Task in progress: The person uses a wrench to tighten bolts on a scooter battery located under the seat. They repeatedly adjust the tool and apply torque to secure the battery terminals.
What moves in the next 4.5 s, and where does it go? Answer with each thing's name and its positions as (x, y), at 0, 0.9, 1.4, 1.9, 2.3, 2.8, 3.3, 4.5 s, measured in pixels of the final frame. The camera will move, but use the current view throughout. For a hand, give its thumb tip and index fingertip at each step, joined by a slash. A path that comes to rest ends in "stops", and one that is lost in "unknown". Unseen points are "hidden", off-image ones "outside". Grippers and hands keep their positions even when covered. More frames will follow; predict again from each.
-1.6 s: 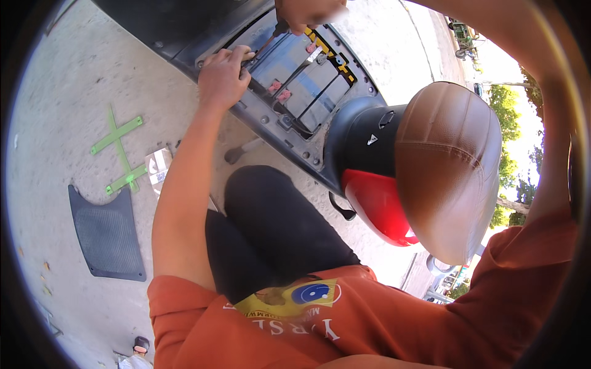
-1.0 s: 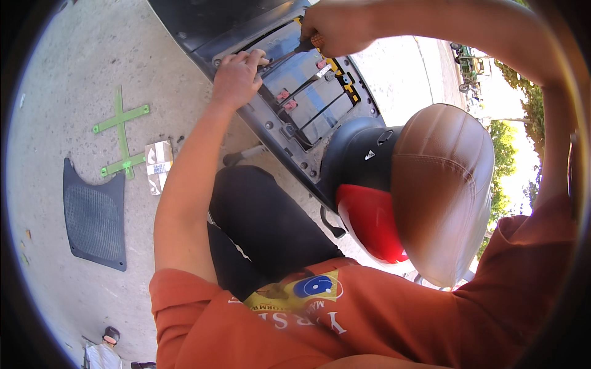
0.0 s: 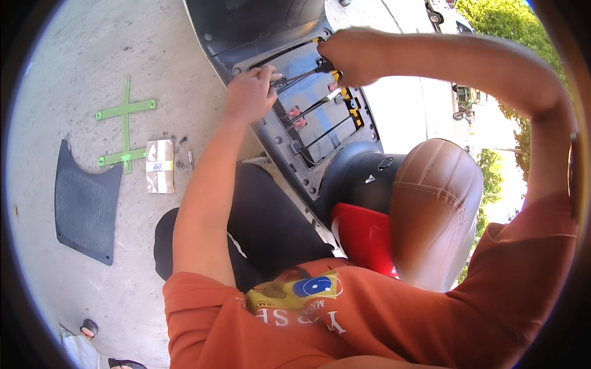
orange-handled screwdriver: (321, 67) (321, 73) (353, 77) (454, 99) (465, 98) (487, 155) hidden hidden
left hand: (270, 88)/(268, 72) (272, 91)/(271, 75) (274, 86)/(272, 70) (262, 91)/(274, 75) (265, 112)/(269, 86) (348, 297)/(323, 281) outside unknown
right hand: (343, 74)/(335, 59) (337, 84)/(328, 73) (374, 92)/(356, 76) (454, 125)/(454, 94) (471, 104)/(452, 89) (482, 190)/(484, 153) unknown

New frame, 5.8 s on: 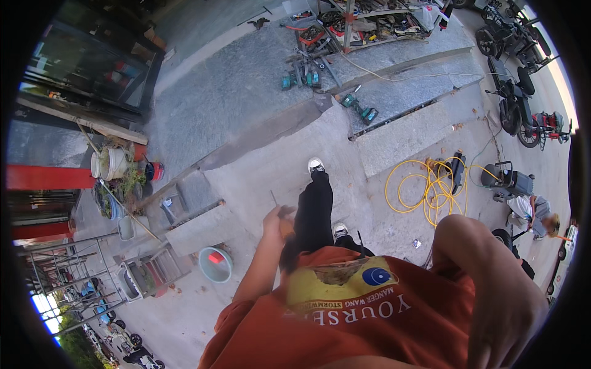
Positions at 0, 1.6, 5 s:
orange-handled screwdriver: (283, 218) (270, 25) hidden
dark T-handle socket wrench: hidden (255, 19) (239, 167)
left hand: (278, 203)/(285, 207) (268, 24)/(272, 24) (310, 13)/(303, 20)

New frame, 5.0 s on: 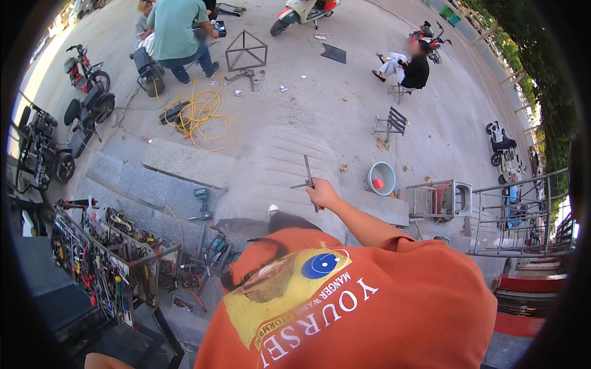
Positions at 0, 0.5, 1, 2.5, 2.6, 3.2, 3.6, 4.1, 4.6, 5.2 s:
orange-handled screwdriver: hidden hidden hidden (366, 14) (367, 13) outside outside (344, 10) (331, 31) (323, 45)
dark T-handle socket wrench: (307, 184) (319, 131) (328, 97) (374, 10) (374, 9) outside outside outside (315, 1) (312, 5)
left hand: (199, 237)/(207, 236) (118, 86)/(141, 74) unknown
right hand: (309, 189)/(308, 190) (316, 138)/(318, 142) (329, 103)/(328, 107) (378, 14)/(377, 17) (380, 13)/(379, 16) outside outside outside (309, 1)/(308, 2) (306, 2)/(306, 2)

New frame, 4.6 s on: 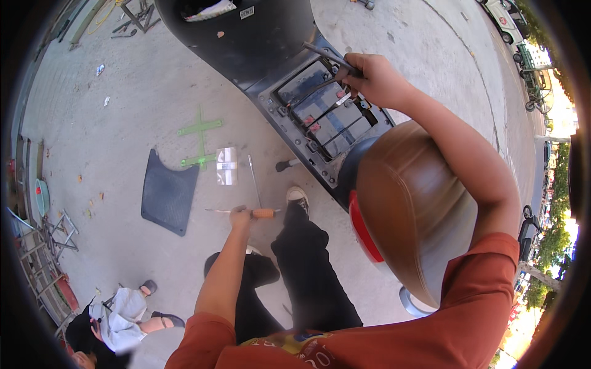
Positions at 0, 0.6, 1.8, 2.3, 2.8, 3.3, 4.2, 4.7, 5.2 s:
orange-handled screwdriver: (248, 213) (249, 192) hidden hidden (253, 190) stops
dark T-handle socket wrench: (323, 85) (315, 79) (321, 81) (317, 81) (313, 78) (302, 84) (295, 79) (286, 74) (286, 85)
small black bracket with bolt: (282, 111) (282, 111) (290, 101) hidden hidden hidden hidden hidden hidden
left hand: (249, 209)/(245, 205) (247, 187)/(242, 185) (287, 100)/(285, 86) (299, 102)/(301, 92) (300, 101)/(303, 93) (300, 102)/(301, 93) (294, 98)/(293, 94) stops
right hand: (347, 81)/(343, 78) (341, 66)/(339, 65) (333, 77)/(330, 78) (312, 72)/(319, 75) (291, 69)/(305, 64) (292, 82)/(282, 72) (283, 68)/(307, 71) (282, 68)/(298, 68) (276, 64)/(288, 62)

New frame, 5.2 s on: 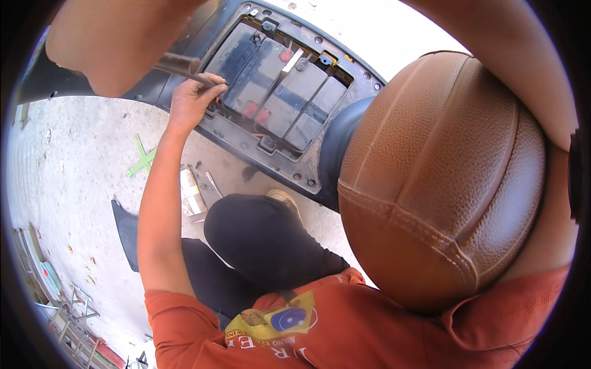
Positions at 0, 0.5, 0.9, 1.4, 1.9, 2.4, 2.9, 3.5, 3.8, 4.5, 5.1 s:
dark T-handle socket wrench: (189, 72) (196, 62) (188, 67) (194, 48) (200, 52) (195, 49) (204, 47) (170, 65) (220, 53) (200, 49) (201, 40)
left hand: (223, 87)/(222, 84) (224, 86)/(225, 78) (226, 88)/(226, 79) (228, 86)/(229, 77) (231, 85)/(230, 77) (233, 82)/(226, 80) (233, 83)/(233, 73) (226, 90)/(224, 84) (231, 89)/(232, 79) (233, 87)/(231, 77) (236, 81)/(223, 76)
right hand: (100, 59)/(129, 40) (109, 66)/(124, 50) (147, 39)/(152, 31) (175, 22)/(165, 26) (177, 22)/(173, 34) (157, 15)/(148, 30) (176, 9)/(163, 25) (168, 19)/(156, 35) (142, 29)/(121, 44) (157, 22)/(137, 42) outside/(169, 5)

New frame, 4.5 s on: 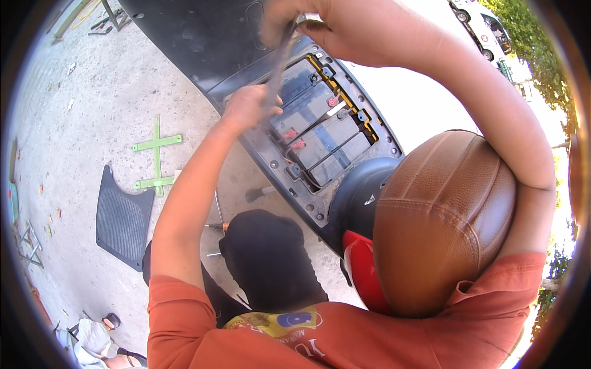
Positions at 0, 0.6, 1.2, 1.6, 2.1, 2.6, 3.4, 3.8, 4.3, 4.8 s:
dark T-handle socket wrench: (281, 65) (281, 57) (288, 53) (291, 62) (286, 56) (280, 64) (305, 70) (295, 73) (317, 75) (313, 69)
small black bracket with bolt: hidden hidden hidden hidden hidden (257, 120) (262, 112) (265, 108) (269, 106) (260, 105)
left hand: (277, 110)/(278, 100) (282, 106)/(272, 97) (276, 107)/(273, 98) (282, 104)/(272, 96) (276, 109)/(277, 101) (261, 106)/(272, 95) (268, 109)/(280, 99) (265, 113)/(270, 100) (267, 111)/(268, 100) (262, 114)/(260, 103)
right hand: (303, 28)/(279, 30) (329, 17)/(294, 17) (325, 9)/(304, 14) (310, 22)/(312, 18) (323, 23)/(298, 15) (312, 22)/(311, 27) (304, 27)/outside (299, 42)/(293, 36) (332, 43)/(359, 59) (329, 41)/(354, 56)

